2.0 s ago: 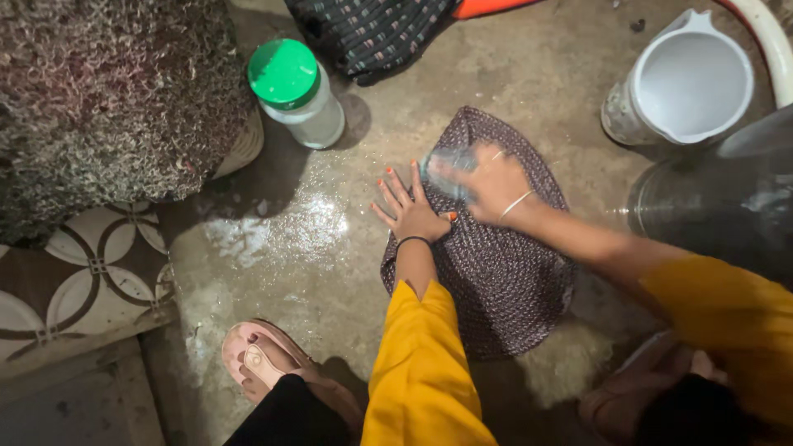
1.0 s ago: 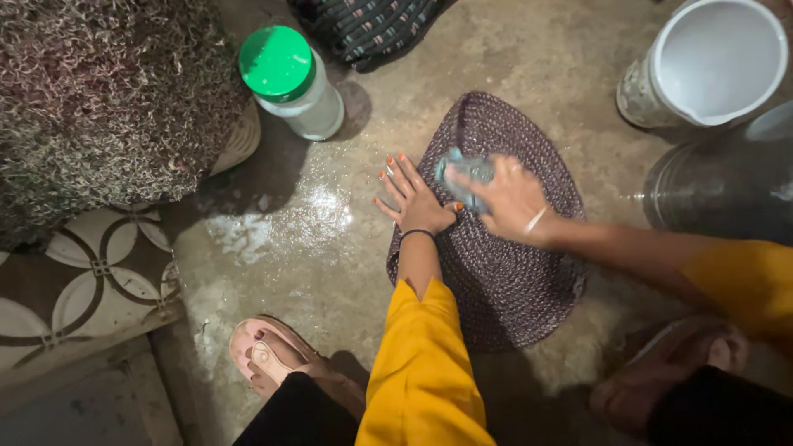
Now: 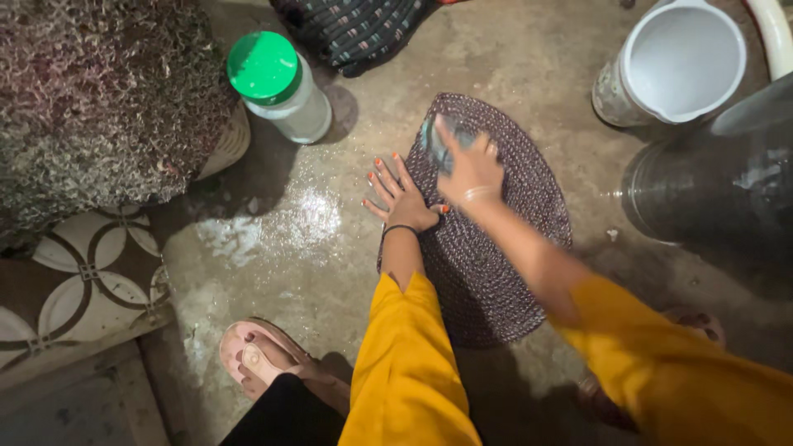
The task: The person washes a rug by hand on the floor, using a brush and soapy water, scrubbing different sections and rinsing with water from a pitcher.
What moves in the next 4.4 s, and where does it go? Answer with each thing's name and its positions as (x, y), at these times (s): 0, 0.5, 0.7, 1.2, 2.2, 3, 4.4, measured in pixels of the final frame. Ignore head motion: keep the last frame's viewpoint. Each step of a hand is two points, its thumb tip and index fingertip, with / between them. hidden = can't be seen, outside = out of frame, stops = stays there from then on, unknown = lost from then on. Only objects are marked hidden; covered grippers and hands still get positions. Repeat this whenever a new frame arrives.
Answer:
scrub brush with blue bristles: (446, 142) (445, 85) (448, 103) (454, 92) (442, 65) (452, 74) (464, 130)
right hand: (441, 182)/(438, 121) (442, 117)/(445, 65) (436, 137)/(459, 77) (419, 126)/(460, 87) (429, 90)/(444, 47) (428, 106)/(451, 68) (450, 161)/(472, 121)

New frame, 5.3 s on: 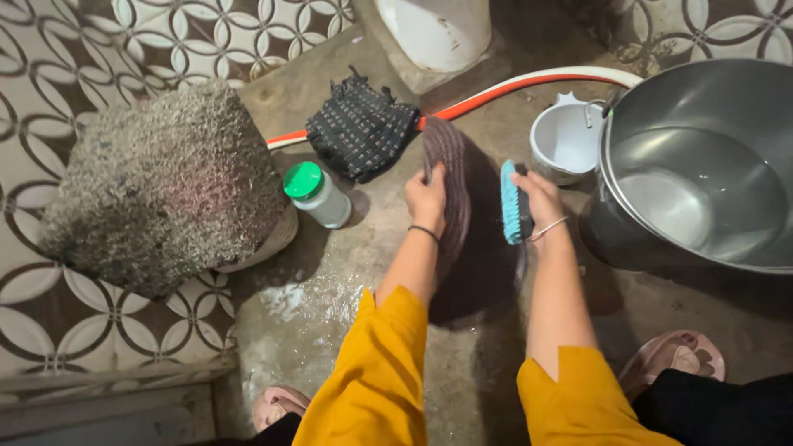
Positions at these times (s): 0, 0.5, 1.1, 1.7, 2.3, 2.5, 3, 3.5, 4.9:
purple braided oval rug: (449, 198) (418, 218) (412, 231) (414, 218) stops
scrub brush with blue bristles: (514, 202) (511, 190) (455, 222) stops
white plastic pitcher: (567, 140) (567, 140) (547, 126) outside (621, 133) (617, 145) (631, 139) (736, 13) (576, 145)
left hand: (444, 170)/(436, 177) (380, 249)/(390, 250) (418, 242)/(406, 229) (481, 72)/(469, 50) (591, 87)/(587, 31) (563, 95)/(560, 43) (503, 111)/(494, 57) (378, 196)/(363, 174) (403, 233)/(393, 209)
right hand: (513, 176)/(511, 179) (509, 164)/(505, 162) (555, 138)/(545, 147) outside (658, 113)/(655, 116) (656, 121)/(653, 121) (662, 126)/(684, 116) outside (582, 168)/(607, 157)

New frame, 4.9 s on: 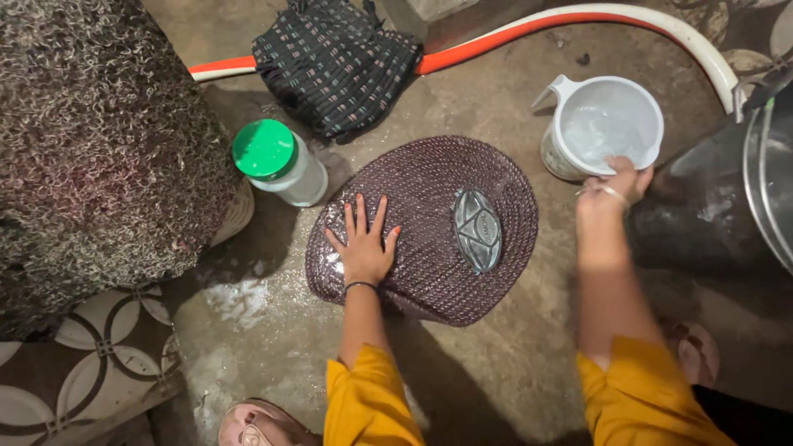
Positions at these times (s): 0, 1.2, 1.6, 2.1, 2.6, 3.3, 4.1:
purple braided oval rug: (424, 230) (442, 254) (440, 253) (439, 252) (434, 254) (437, 253) (446, 249)
scrub brush with blue bristles: (477, 230) (390, 220) (499, 152) (492, 146) (453, 158) (472, 166) (367, 223)
left hand: (397, 233)/(384, 201) (416, 289)/(337, 245) (419, 290)/(336, 246) (415, 289)/(334, 242) (412, 291)/(334, 243) (416, 290)/(337, 243) (419, 288)/(341, 244)
right hand: (611, 161)/(640, 149) (391, 244)/(379, 206) (475, 173)/(497, 136) (470, 164)/(491, 130) (437, 179)/(450, 142) (450, 190)/(464, 151) (376, 254)/(353, 224)

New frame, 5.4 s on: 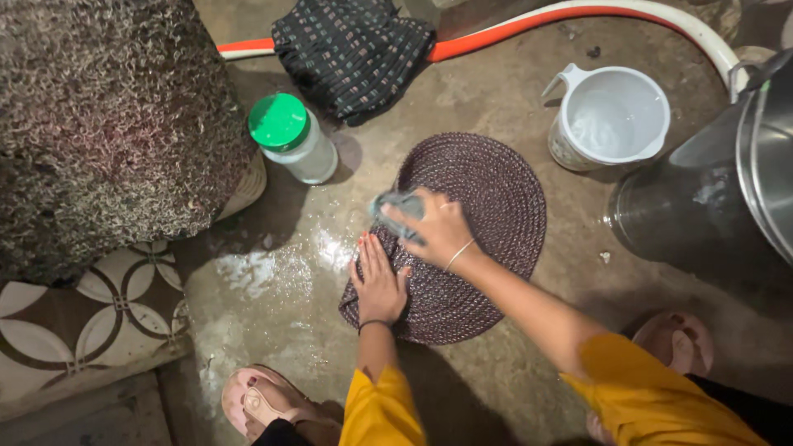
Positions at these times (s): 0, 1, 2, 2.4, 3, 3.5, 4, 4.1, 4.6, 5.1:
scrub brush with blue bristles: (403, 214) (397, 189) (408, 200) (423, 177) (446, 189) (446, 189) (446, 189) (446, 189) (446, 169) (460, 166)
left hand: (399, 263)/(374, 233) (421, 279)/(376, 244) (421, 281)/(377, 245) (424, 279)/(380, 243) (426, 273)/(383, 235) (425, 276)/(382, 236) (426, 276)/(383, 235) (426, 275)/(382, 234) (428, 281)/(385, 235) (397, 281)/(397, 245)
right hand: (405, 240)/(391, 203) (398, 218)/(382, 179) (406, 225)/(391, 190) (411, 202)/(405, 157) (649, 97)/(628, 92) (504, 105)/(490, 97) (559, 85)/(523, 99) (468, 147)/(450, 163) (436, 185)/(467, 139) (452, 182)/(484, 127)

